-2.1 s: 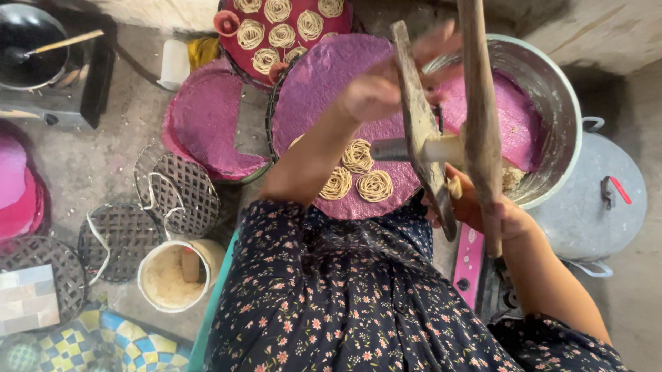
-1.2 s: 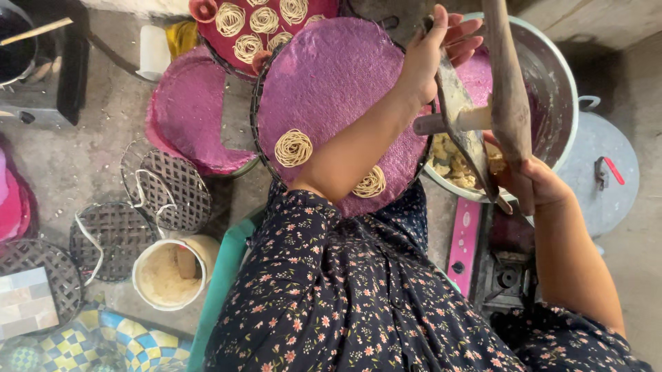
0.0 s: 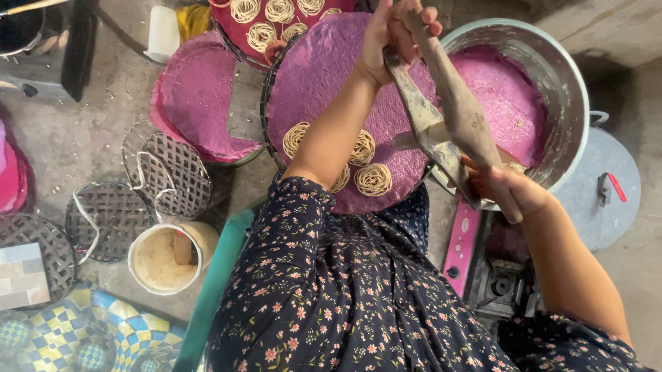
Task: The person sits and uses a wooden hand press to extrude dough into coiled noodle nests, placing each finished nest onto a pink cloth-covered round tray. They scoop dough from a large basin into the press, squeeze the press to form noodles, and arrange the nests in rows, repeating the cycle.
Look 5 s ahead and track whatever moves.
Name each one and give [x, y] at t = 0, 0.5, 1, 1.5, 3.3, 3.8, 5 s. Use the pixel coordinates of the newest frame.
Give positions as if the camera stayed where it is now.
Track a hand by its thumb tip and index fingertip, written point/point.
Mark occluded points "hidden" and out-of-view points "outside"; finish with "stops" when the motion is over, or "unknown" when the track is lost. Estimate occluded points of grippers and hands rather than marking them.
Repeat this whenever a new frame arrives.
wooden press handle with metal barrel: [429, 129] [432, 119] [425, 113] [429, 139] [398, 107] [371, 104] [352, 106]
wooden press handle with white plunger: [465, 116] [473, 121] [469, 126] [469, 157] [430, 90] [394, 94] [384, 109]
left hand: outside/[414, 11] outside/[418, 11] outside/[412, 12] [378, 15]/[420, 44] outside outside [291, 16]/[344, 20]
right hand: [495, 171]/[459, 165] [502, 190]/[486, 182] [495, 195]/[486, 175] [492, 220]/[481, 195] [464, 138]/[435, 146] [437, 134]/[430, 142] [430, 162]/[423, 151]

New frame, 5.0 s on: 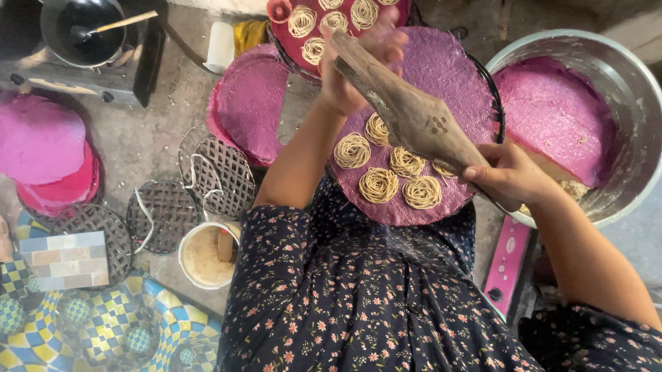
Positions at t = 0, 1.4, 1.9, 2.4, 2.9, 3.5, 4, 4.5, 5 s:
wooden press handle with metal barrel: [391, 116] [379, 101] [368, 90] [360, 90] [342, 102] hidden hidden hidden hidden
wooden press handle with white plunger: [422, 120] [385, 72] [380, 63] [374, 67] [372, 97] [380, 92] [410, 71] [327, 82] [277, 132]
left hand: [338, 33]/[388, 35] outside outside outside [245, 9]/outside [354, 82]/[356, 90] [363, 95]/[369, 82] [342, 96]/[335, 76] [295, 130]/[293, 111]
right hand: [467, 173]/[461, 162] [437, 103]/[428, 123] [429, 100]/[432, 103] [425, 106]/[430, 89] [420, 132]/[422, 117] [420, 131]/[421, 120] [442, 117]/[436, 112] [379, 116]/[372, 110] [363, 126]/[368, 122]

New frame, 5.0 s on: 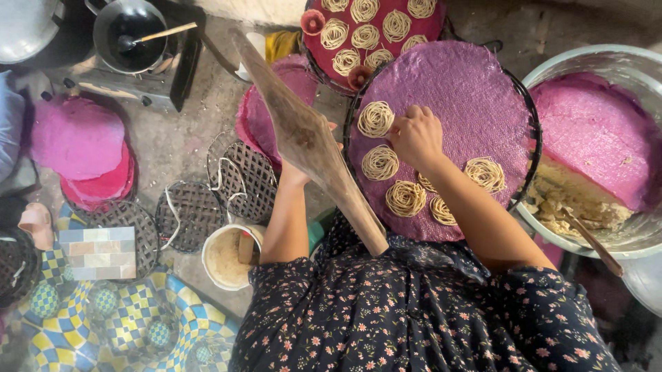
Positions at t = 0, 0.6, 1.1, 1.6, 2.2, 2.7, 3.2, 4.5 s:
wooden press handle with metal barrel: hidden [311, 188] [330, 188] [324, 196] [336, 217] hidden hidden [510, 189]
wooden press handle with white plunger: [305, 139] [279, 162] [297, 150] [291, 159] [303, 165] [331, 165] [333, 169] [556, 213]
left hand: [323, 138]/[322, 120] [299, 148]/[299, 130] [327, 146]/[326, 125] [325, 161]/[324, 137] [336, 169]/[333, 143] [358, 181]/[356, 154] [362, 184]/[361, 156] [480, 204]/[484, 194]
right hand: [390, 136]/[395, 132] [535, 140]/[536, 146] [523, 148]/[516, 155] [450, 219]/[444, 221] [448, 223]/[438, 226] [436, 193]/[432, 187] [438, 191]/[426, 185] [527, 204]/[555, 184]

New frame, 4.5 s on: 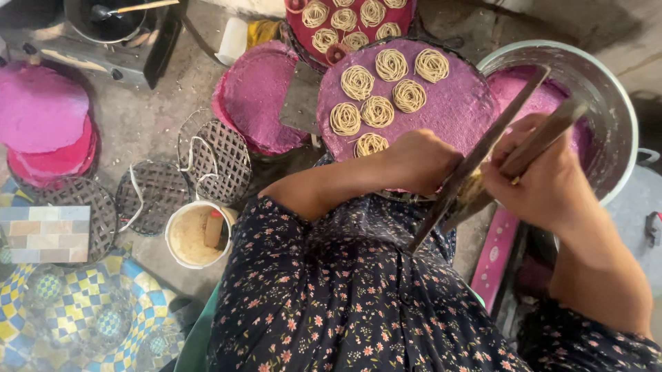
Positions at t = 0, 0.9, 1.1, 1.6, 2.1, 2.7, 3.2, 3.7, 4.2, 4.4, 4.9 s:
wooden press handle with metal barrel: [471, 165] [430, 113] [415, 106] [422, 93] [352, 119] [301, 145] [320, 146] [305, 148] [311, 149] [316, 146] [320, 150]
wooden press handle with white plunger: [507, 174] [546, 158] [521, 149] [508, 142] [454, 163] [407, 180] [422, 186] [410, 187] [412, 187] stops
wooden spatula: hidden hidden hidden hidden [582, 193] [558, 171] [525, 168] [550, 208] [574, 215] [592, 212] [546, 218]
left hand: [445, 180]/[448, 171] [466, 145]/[476, 115] [456, 127]/[459, 95] [459, 113]/[462, 89] [394, 129]/[407, 102] [343, 165]/[348, 134] [356, 168]/[360, 138] [344, 171]/[350, 140] [348, 174]/[353, 140] [354, 172]/[360, 140] [355, 175]/[362, 144]
right hand: [484, 168]/[506, 147] [587, 196]/[601, 185] [527, 190]/[536, 175] [546, 181]/[552, 179] [585, 202]/[580, 201] [525, 168]/[529, 176] [500, 166]/[508, 178] [521, 200]/[523, 198] [535, 212]/[541, 211] [554, 208]/[562, 211] [516, 209]/[522, 212]

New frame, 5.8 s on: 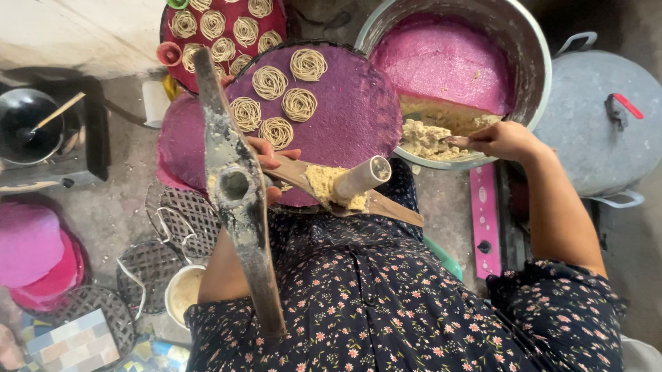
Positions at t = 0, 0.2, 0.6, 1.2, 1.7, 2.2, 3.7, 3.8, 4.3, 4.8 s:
wooden press handle with metal barrel: [235, 186] [298, 149] [410, 115] [412, 83] [427, 90] [406, 83] [433, 79] [434, 79] [430, 60] [440, 68]
wooden press handle with white plunger: [336, 189] [363, 176] [403, 156] [410, 145] [414, 147] [416, 147] [427, 140] [423, 140] [442, 128] [436, 130]
wooden spatula: [481, 143] [515, 133] [509, 110] [535, 75] [528, 57] [536, 54] [559, 44] [531, 53] [502, 80] [501, 94]
left hand: [283, 191]/[275, 163] [331, 154]/[324, 133] [407, 125]/[404, 103] [403, 100]/[398, 85] [416, 109]/[408, 101] [400, 99]/[395, 88] [423, 106]/[418, 89] [426, 103]/[420, 89] [429, 76]/[424, 59] [426, 83]/[422, 72]
right hand: [469, 148]/[473, 140] [522, 146]/[520, 134] [532, 117]/[517, 105] [487, 87]/[493, 78] [474, 86]/[487, 79] [560, 52]/[589, 34] [498, 65]/[518, 57] [475, 76]/[487, 69] [509, 93]/[514, 94] [492, 99]/[510, 94]

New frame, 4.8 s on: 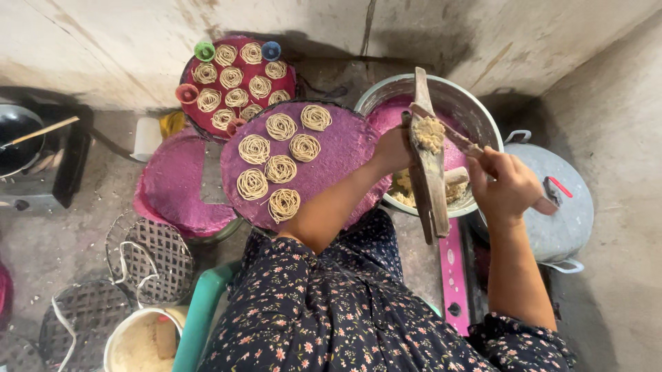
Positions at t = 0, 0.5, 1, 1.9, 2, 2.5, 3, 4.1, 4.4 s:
wooden press handle with metal barrel: [427, 138] [422, 142] [354, 105] [340, 93] [346, 94] [368, 120] [371, 133] [279, 177] [317, 178]
wooden press handle with white plunger: [422, 188] [424, 196] [395, 181] [415, 160] [417, 142] [409, 110] [401, 106] [421, 183] [395, 156]
wooden spatula: [481, 157] [479, 158] [486, 171] [476, 194] [476, 186] [434, 173] [434, 170] [451, 201] [457, 214]
left hand: [415, 149]/[412, 140] [420, 148]/[416, 139] [371, 131]/[383, 116] [371, 105]/[375, 94] [374, 102]/[374, 88] [343, 103]/[376, 92] [340, 113]/[372, 95] [305, 184]/[315, 150] [327, 192]/[334, 161]
right hand: [474, 160]/[488, 157] [471, 162]/[486, 158] [482, 178]/[492, 171] [468, 196]/[479, 187] [470, 190]/[481, 183] [440, 183]/[447, 182] [431, 175]/[440, 177] [449, 217]/[381, 166] [379, 205]/[414, 122]

